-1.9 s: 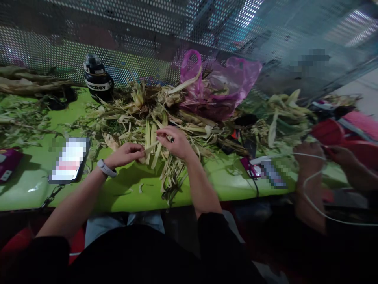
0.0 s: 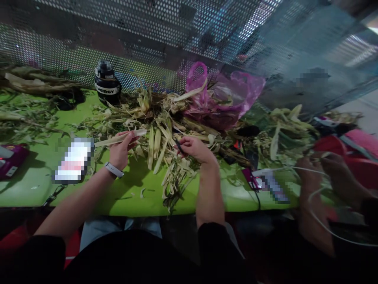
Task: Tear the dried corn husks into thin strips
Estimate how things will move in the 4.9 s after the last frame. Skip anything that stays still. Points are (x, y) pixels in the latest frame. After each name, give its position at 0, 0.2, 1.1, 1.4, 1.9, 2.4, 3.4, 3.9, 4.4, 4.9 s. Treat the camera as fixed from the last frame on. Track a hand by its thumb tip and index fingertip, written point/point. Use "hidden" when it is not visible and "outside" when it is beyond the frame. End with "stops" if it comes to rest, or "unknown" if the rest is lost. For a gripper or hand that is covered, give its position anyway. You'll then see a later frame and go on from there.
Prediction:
pale corn husk strip: (120, 139) (118, 138) (120, 142) (119, 142) (129, 139) (140, 145) (146, 134) (146, 130) stops
small black-handled scissors: (179, 147) (159, 154) (149, 155) (153, 151) (177, 142) hidden (178, 146) stops
left hand: (133, 133)/(130, 133) (129, 131)/(125, 134) (134, 135)/(130, 140) (136, 136)/(133, 139) (146, 144)/(145, 143) (150, 154)/(149, 155) (148, 148)/(146, 146) (150, 149)/(148, 146) stops
right hand: (175, 149)/(179, 148) (151, 155)/(157, 154) (143, 156)/(150, 156) (149, 149)/(156, 151) (176, 145)/(180, 147) (154, 161)/(151, 156) (151, 152)/(150, 151) (151, 149)/(153, 147) (153, 147)/(154, 138) (153, 146)/(158, 146)

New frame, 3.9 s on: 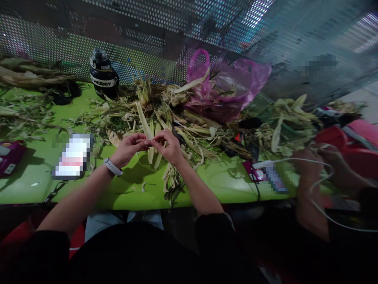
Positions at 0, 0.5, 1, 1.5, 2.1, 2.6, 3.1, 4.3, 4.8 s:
right hand: (151, 143)/(153, 142) (153, 141)/(154, 132) (153, 140)/(158, 141) (152, 144)/(157, 147) (151, 146)/(149, 144) (150, 144)/(152, 143) (149, 143)/(153, 136) (152, 142)/(153, 142) (151, 143)/(150, 142)

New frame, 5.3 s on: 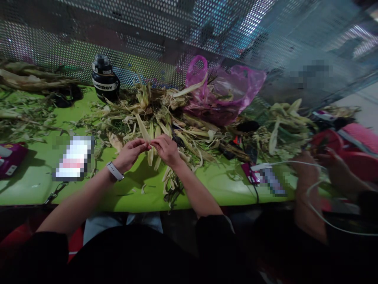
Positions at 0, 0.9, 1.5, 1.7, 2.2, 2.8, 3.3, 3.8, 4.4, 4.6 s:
pale corn husk strip: (144, 130) (145, 132) (146, 133) (148, 134) (144, 134) (146, 136) (148, 137) (144, 139) (145, 143) (145, 144)

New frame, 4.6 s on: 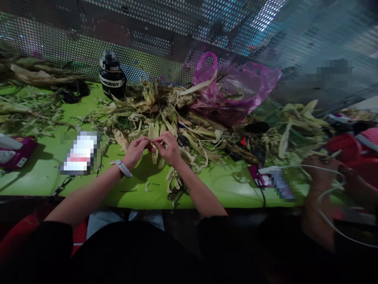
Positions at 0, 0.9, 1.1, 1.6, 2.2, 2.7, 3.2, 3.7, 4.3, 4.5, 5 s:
right hand: (154, 143)/(154, 143) (156, 139)/(158, 141) (157, 139)/(159, 141) (160, 137)/(161, 138) (159, 141)/(157, 141) (159, 140)/(159, 140) (158, 140)/(160, 134) (159, 141)/(158, 137) (158, 139)/(158, 140) (158, 139)/(159, 138) (160, 138)/(161, 134)

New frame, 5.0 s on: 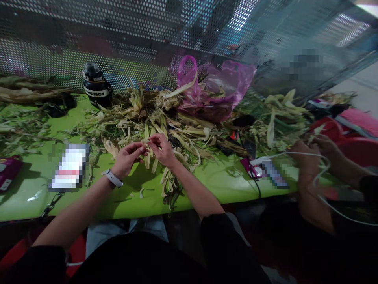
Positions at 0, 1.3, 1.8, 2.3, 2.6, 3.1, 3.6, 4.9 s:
pale corn husk strip: (145, 144) (145, 144) (144, 147) (146, 146) (137, 140) (106, 117) (122, 135) (142, 158)
left hand: (145, 149)/(144, 146) (144, 148)/(144, 146) (143, 147)/(143, 145) (145, 149)/(145, 148) (137, 141)/(136, 140) (106, 122)/(104, 121) (122, 135)/(120, 134) (143, 160)/(143, 158)
right hand: (148, 144)/(149, 140) (146, 145)/(148, 139) (146, 145)/(148, 149) (148, 145)/(151, 150) (158, 137)/(159, 144) (160, 134)/(162, 138) (166, 134)/(165, 134) (163, 142)/(162, 143)

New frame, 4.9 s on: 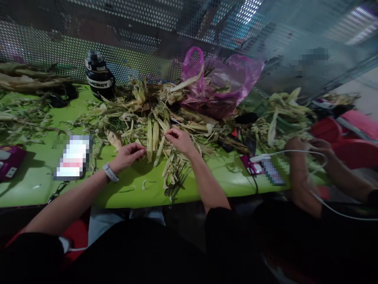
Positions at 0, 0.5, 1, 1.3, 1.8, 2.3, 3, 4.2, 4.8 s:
pale corn husk strip: (145, 151) (140, 145) (136, 137) (139, 138) (140, 139) (141, 143) stops
small folded corn husk piece: hidden (135, 128) (146, 135) (143, 140) (144, 140) (145, 143) (143, 141) (142, 140) (142, 143)
left hand: (146, 152)/(146, 151) (141, 147)/(141, 145) (134, 139)/(135, 136) (137, 142)/(139, 139) (138, 143)/(140, 141) (140, 146)/(143, 144) (137, 143)/(139, 140) (140, 149)/(137, 142) (140, 149)/(139, 141)
right hand: (166, 135)/(165, 136) (136, 133)/(133, 129) (144, 136)/(145, 134) (143, 143)/(143, 142) (142, 146)/(139, 147) (145, 147)/(140, 147) (147, 141)/(144, 136) (145, 142)/(146, 143) (144, 143)/(145, 143)

